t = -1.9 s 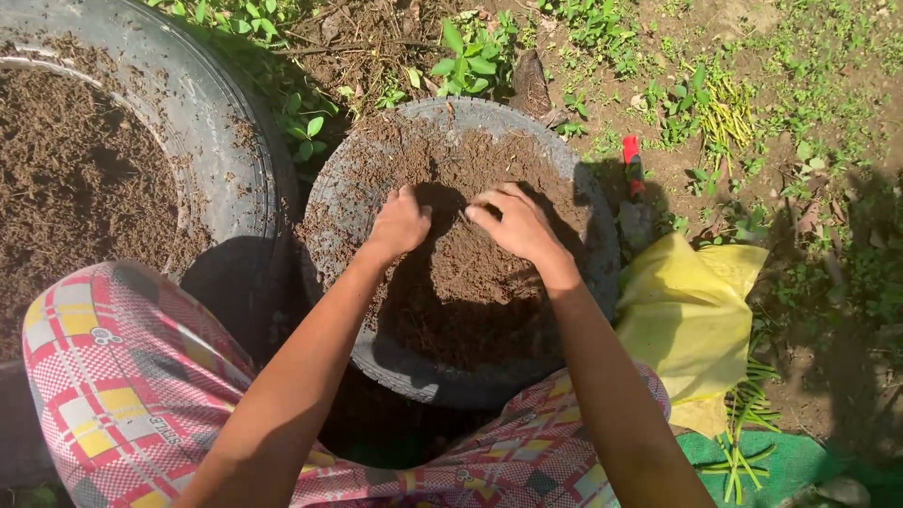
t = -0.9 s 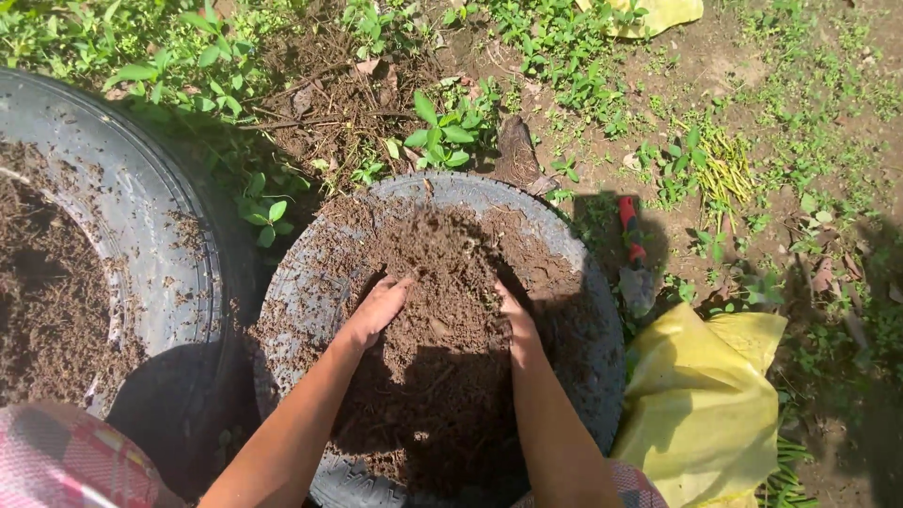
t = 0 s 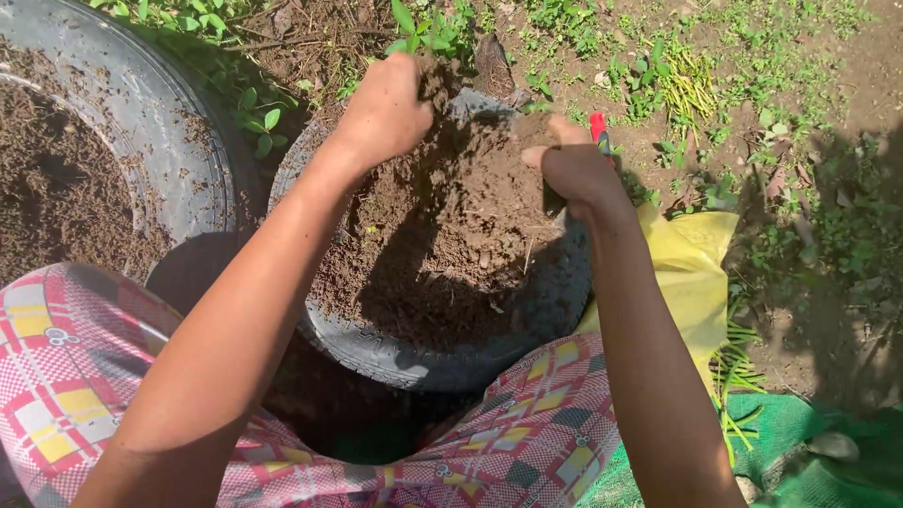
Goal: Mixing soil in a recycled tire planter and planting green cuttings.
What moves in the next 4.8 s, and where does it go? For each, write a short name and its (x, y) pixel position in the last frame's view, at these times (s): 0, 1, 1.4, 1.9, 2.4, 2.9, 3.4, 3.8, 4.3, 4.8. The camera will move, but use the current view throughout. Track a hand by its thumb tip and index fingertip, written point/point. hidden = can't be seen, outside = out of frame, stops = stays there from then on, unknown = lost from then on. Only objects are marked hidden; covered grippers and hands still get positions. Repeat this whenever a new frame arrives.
loose brown soil: (444, 219) (436, 242) (410, 232) (401, 229) (402, 232) (412, 232) (409, 227) (417, 211) (409, 218) (418, 227)
left hand: (432, 94)/(415, 80) (411, 239)/(422, 227) (351, 249)/(355, 234) (353, 191)/(348, 180) (335, 204)/(334, 201) (343, 226)/(338, 216) (360, 251)/(350, 258) (356, 263)/(370, 247) (316, 195)/(298, 173) (346, 228)/(356, 214)
right hand: (529, 147)/(543, 120) (496, 277)/(497, 267) (472, 255)/(462, 245) (444, 199)/(441, 192) (450, 198)/(448, 191) (481, 234)/(484, 228) (403, 311)/(410, 300) (414, 254)/(421, 252) (396, 157)/(401, 160) (482, 131)/(486, 122)

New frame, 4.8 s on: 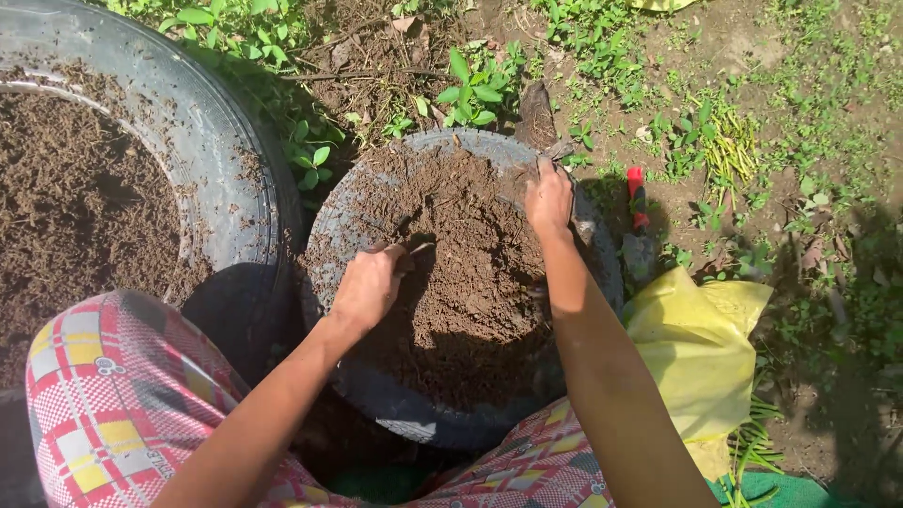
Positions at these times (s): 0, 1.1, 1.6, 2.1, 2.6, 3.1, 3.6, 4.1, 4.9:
loose brown soil: (463, 275) (486, 288) (501, 297) (494, 273) (478, 285) (488, 289) (450, 259) (458, 283) (458, 283)
left hand: (391, 271)/(402, 257) (479, 224)/(481, 185) (481, 279)/(460, 230) (517, 274)/(505, 234) (443, 275)/(450, 250) (424, 288)/(419, 268) (445, 318)/(469, 283) (460, 257)/(437, 219) (398, 273)/(407, 262)
right hand: (536, 179)/(542, 170) (496, 222)/(486, 212) (587, 251)/(583, 257) (529, 258)/(549, 247) (518, 192)/(499, 187) (526, 169)/(525, 169) (483, 286)/(512, 285) (526, 212)/(543, 223) (464, 278)/(460, 278)

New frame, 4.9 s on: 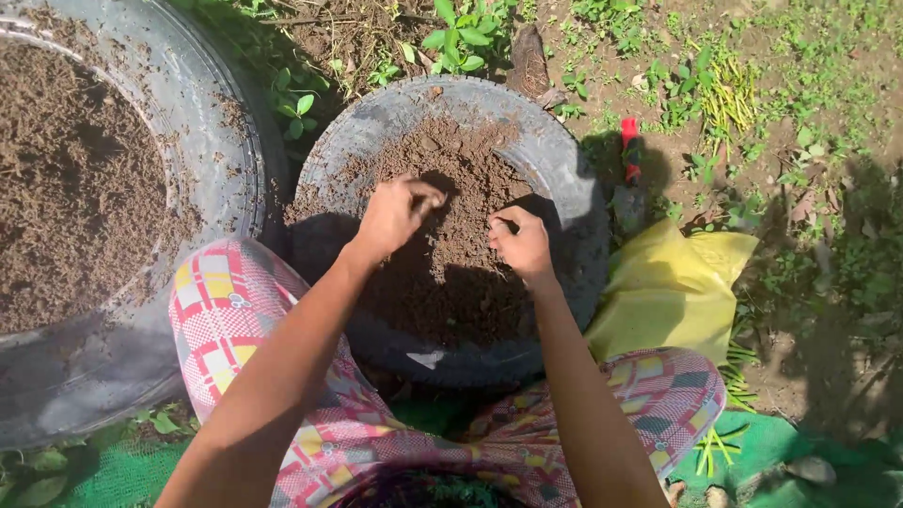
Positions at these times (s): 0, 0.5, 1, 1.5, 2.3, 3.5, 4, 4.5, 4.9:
loose brown soil: (444, 229) (418, 215) (418, 208) (428, 218) (416, 214) (432, 231) stops
left hand: (428, 210)/(437, 198) (373, 271)/(370, 255) (355, 219)/(347, 199) (331, 209)/(320, 192) (385, 217)/(381, 202) (476, 267)/(487, 257) (429, 212)/(435, 212) (397, 247)/(385, 243) outside
right hand: (495, 215)/(489, 215) (488, 298)/(495, 277) (413, 297)/(392, 261) (396, 221)/(352, 190) (478, 193)/(499, 141) (525, 215)/(524, 207) (512, 223)/(513, 214) (504, 241)/(505, 237) (509, 35)/outside

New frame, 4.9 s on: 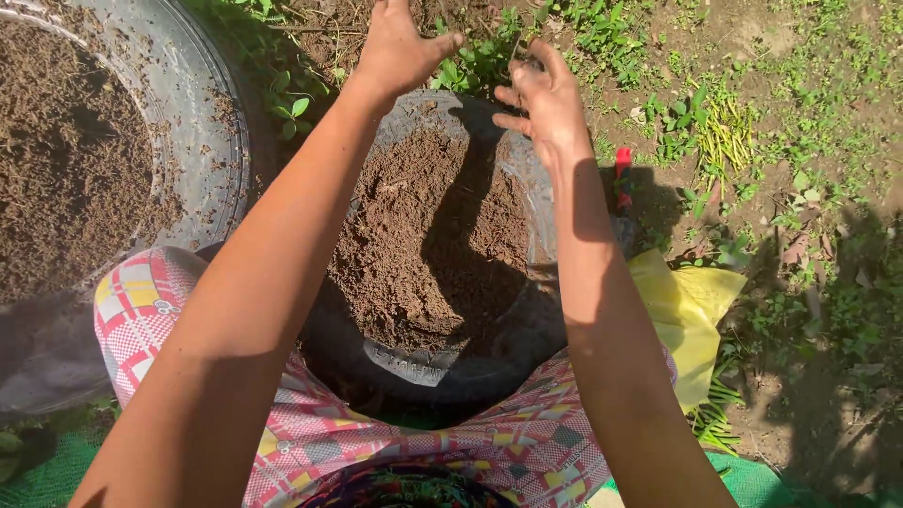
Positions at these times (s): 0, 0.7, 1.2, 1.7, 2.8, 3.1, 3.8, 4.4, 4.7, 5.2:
loose brown soil: (430, 240) (430, 240) (430, 240) (430, 240) (424, 276) (420, 288) (436, 258) (432, 268) (431, 280) (441, 273)
dry tan twig: hidden hidden hidden hidden hidden hidden hidden (402, 202) (358, 180) (434, 219)
left hand: (457, 35)/outside (433, 212)/(437, 206) (445, 70)/(441, 42) (410, 199)/(385, 153) (400, 242)/(415, 206) (382, 245)/(422, 192) (387, 243)/(375, 235) (386, 241)/(375, 241) (360, 214)/(340, 216) (408, 218)/(398, 207)
right hand: (517, 80)/(529, 44) (481, 222)/(488, 209) (502, 104)/(497, 80) (517, 100)/(535, 91) (500, 243)/(538, 211) (514, 258)/(496, 231) (481, 288)/(489, 286) (509, 220)/(482, 206) (410, 262)/(414, 224) (506, 257)/(490, 225)

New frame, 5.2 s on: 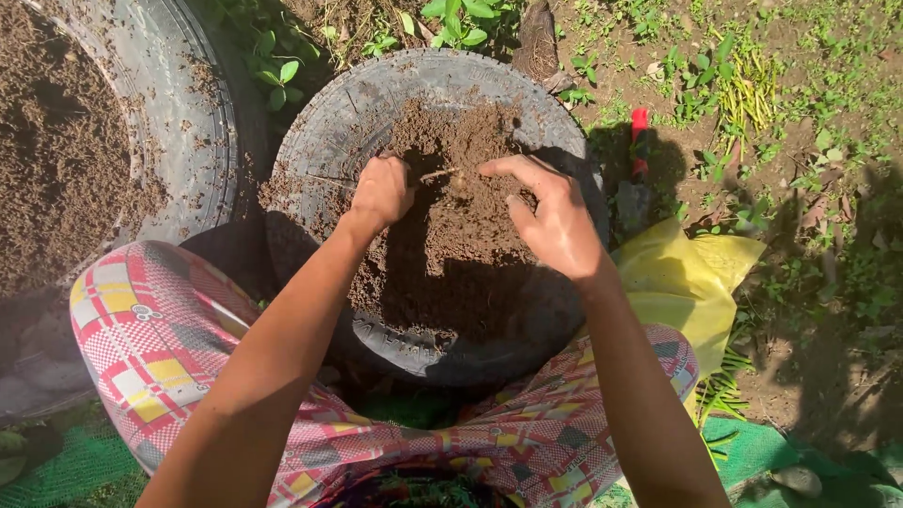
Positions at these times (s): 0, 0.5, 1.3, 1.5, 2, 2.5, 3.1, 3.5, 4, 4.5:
loose brown soil: (440, 219) (440, 219) (440, 219) (440, 219) (440, 219) (440, 219) (437, 227) (429, 216) (433, 216) (475, 200)
dry tan twig: (437, 174) (416, 132) (401, 89) (415, 126) (440, 193) hidden hidden hidden hidden hidden
left hand: (411, 174)/(400, 163) (404, 180)/(404, 150) (436, 154)/(435, 153) (411, 151)/(387, 150) (413, 219)/(412, 204) (482, 98)/outside (400, 198)/(406, 167) (395, 151)/(393, 150) (358, 117)/(302, 56) (485, 304)/(473, 223)
right hand: (510, 189)/(492, 156) (544, 178)/(519, 156) (529, 213)/(531, 214) (538, 196)/(526, 188) (500, 190)/(504, 198) (488, 89)/(540, 2) (454, 200)/(487, 159) (491, 193)/(509, 193) (515, 118)/(546, 100) (465, 262)/(504, 220)

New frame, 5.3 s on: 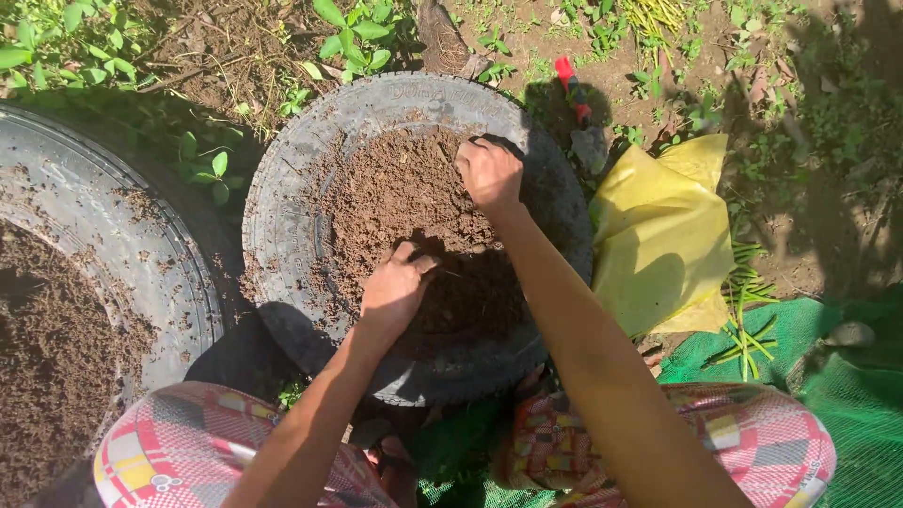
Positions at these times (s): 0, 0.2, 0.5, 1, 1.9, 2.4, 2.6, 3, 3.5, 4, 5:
left hand: (421, 274)/(435, 260) (407, 229)/(402, 220) (349, 194)/(354, 197) (357, 246)/(356, 237) (307, 243)/(309, 234) (389, 309)/(390, 298) (374, 301)/(373, 290) (499, 325)/(501, 314) (457, 162)/(459, 166) (557, 110)/(581, 117) unknown
right hand: (457, 153)/(459, 148) (496, 135)/(500, 132) (505, 210)/(510, 201) (499, 213)/(503, 212) (417, 173)/(416, 167) (517, 184)/(526, 192) (464, 263)/(459, 257) (509, 185)/(519, 189) (511, 149)/(513, 159) outside outside

